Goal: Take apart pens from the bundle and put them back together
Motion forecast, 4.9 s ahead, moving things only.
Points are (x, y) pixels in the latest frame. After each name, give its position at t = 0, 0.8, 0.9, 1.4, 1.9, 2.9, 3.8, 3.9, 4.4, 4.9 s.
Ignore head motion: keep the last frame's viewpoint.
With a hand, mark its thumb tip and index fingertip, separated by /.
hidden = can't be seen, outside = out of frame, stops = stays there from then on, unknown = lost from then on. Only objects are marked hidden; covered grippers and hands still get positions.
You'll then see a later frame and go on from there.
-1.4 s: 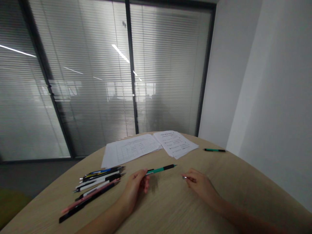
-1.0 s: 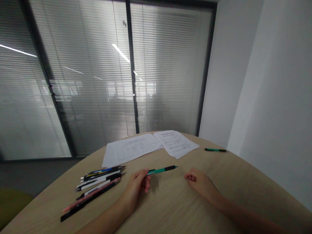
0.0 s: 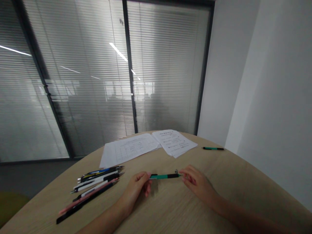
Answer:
green pen barrel: (162, 177) (162, 174) (161, 174) (160, 172) (160, 172) (160, 172) (161, 174) (161, 174) (159, 173) (149, 165)
black pen grip sleeve: (173, 175) (172, 174) (171, 172) (170, 170) (170, 170) (170, 170) (172, 172) (172, 173) (170, 171) (160, 162)
thin ink refill: hidden hidden hidden hidden hidden hidden (180, 172) (180, 172) (180, 171) (179, 163)
left hand: (152, 172)/(151, 184) (151, 171)/(150, 182) (151, 170)/(150, 181) (150, 170)/(150, 180) (149, 170)/(150, 180) (150, 169)/(150, 180) (151, 170)/(150, 182) (151, 170)/(151, 181) (150, 169)/(149, 180) (139, 163)/(141, 174)
right hand: (184, 178)/(178, 175) (185, 173)/(181, 173) (186, 170)/(181, 167) (185, 178)/(180, 180) (186, 178)/(181, 180) (186, 180)/(178, 177) (186, 171)/(185, 177) (186, 171)/(185, 177) (186, 171)/(186, 176) (191, 165)/(190, 170)

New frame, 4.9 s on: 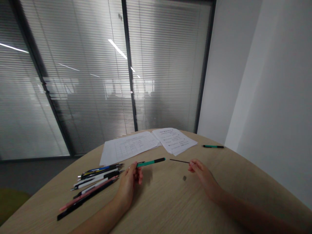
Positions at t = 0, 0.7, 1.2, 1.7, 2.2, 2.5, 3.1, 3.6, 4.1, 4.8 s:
green pen barrel: (149, 162) (164, 188) (161, 178) (146, 163) (148, 167) (147, 166) (142, 160) (140, 161) (138, 155) (172, 190)
black pen grip sleeve: (159, 160) (177, 195) (172, 182) (154, 168) (154, 177) (154, 176) (151, 169) (146, 171) stops
left hand: (139, 161)/(141, 172) (157, 177)/(154, 187) (153, 170)/(152, 180) (142, 158)/(142, 163) (145, 159)/(146, 159) (142, 156)/(143, 158) (137, 151)/(136, 155) (136, 152)/(136, 154) (135, 149)/(134, 151) (158, 193)/(160, 190)

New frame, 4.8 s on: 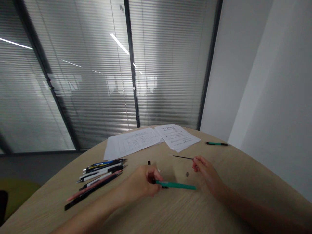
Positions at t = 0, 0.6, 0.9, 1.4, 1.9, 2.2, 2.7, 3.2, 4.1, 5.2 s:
green pen barrel: (175, 185) (169, 191) (170, 191) (167, 193) (167, 193) (167, 193) (167, 193) (167, 193) (170, 192) (159, 158)
thin ink refill: (182, 157) (181, 159) (180, 160) (175, 174) (172, 177) (171, 173) (154, 152) (166, 166) (170, 178) (167, 179)
left hand: (160, 188)/(162, 185) (151, 195)/(156, 196) (156, 192)/(158, 190) (160, 181)/(162, 182) (159, 179)/(160, 184) (156, 175)/(157, 180) (145, 159)/(146, 162) (152, 169)/(154, 170) (160, 192)/(160, 186) (156, 168)/(154, 167)
right hand: (194, 159)/(193, 164) (193, 160)/(193, 165) (192, 161)/(192, 166) (188, 169)/(188, 174) (185, 176)/(183, 178) (186, 173)/(184, 176) (188, 168)/(185, 170) (190, 168)/(185, 166) (190, 167)/(186, 165) (182, 181)/(176, 178)

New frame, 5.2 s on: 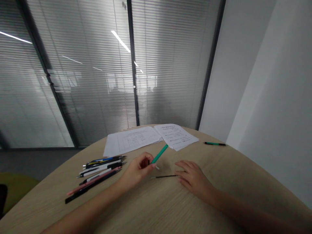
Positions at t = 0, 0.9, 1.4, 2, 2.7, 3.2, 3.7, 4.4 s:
green pen barrel: (158, 156) (159, 171) (158, 167) (162, 170) (155, 161) (154, 157) (156, 164) (163, 179)
thin ink refill: (166, 176) (167, 188) (181, 166) (180, 170) (180, 165) stops
small white plastic pen insert: (157, 168) (157, 168) (157, 168) (157, 168) (157, 168) (157, 168) (164, 171) (177, 177)
left hand: (155, 165)/(153, 164) (151, 176)/(155, 172) (150, 172)/(153, 170) (151, 175)/(156, 173) (152, 171)/(154, 169) (153, 166)/(153, 166) (152, 170)/(154, 170) (156, 183)/(159, 181)
right hand: (180, 179)/(174, 176) (194, 180)/(188, 185) (205, 163)/(202, 169) (205, 165)/(201, 171) (192, 164)/(190, 166) (173, 177)/(170, 177) (163, 165)/(157, 167) (179, 176)/(176, 176)

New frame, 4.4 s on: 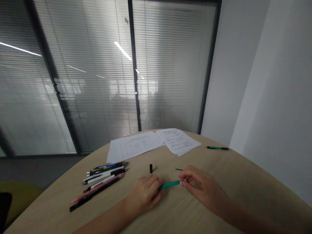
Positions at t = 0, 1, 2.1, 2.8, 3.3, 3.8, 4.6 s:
green pen barrel: (167, 185) (169, 187) (174, 191) (166, 180) (161, 173) (161, 174) (169, 184)
thin ink refill: (179, 170) (179, 170) (179, 170) (184, 169) (181, 169) (184, 169) (180, 182)
left hand: (160, 189)/(163, 187) (161, 190)/(164, 189) (169, 198)/(171, 199) (158, 182)/(162, 179) (156, 178)/(159, 175) (155, 178)/(158, 175) (161, 188)/(165, 185)
right hand: (183, 181)/(180, 181) (184, 185)/(178, 187) (190, 172)/(182, 162) (195, 168)/(194, 171) (196, 168)/(194, 172) (199, 165)/(197, 170) (188, 181)/(181, 176)

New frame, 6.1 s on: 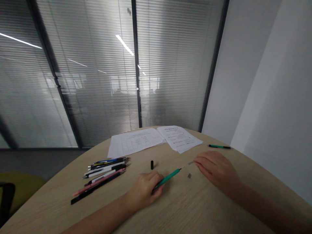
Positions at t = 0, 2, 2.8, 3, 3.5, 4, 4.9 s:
thin ink refill: (181, 168) (184, 174) (183, 170) stops
small pen spring: (191, 162) (187, 167) (187, 184) (187, 188) (187, 199) (182, 197) (188, 169)
right hand: (198, 162)/(195, 164) (188, 172)/(186, 174) (193, 175)/(185, 170) (193, 183)/(184, 172) (183, 193)/(175, 185) (187, 194)/(182, 200) (195, 169)/(191, 173)

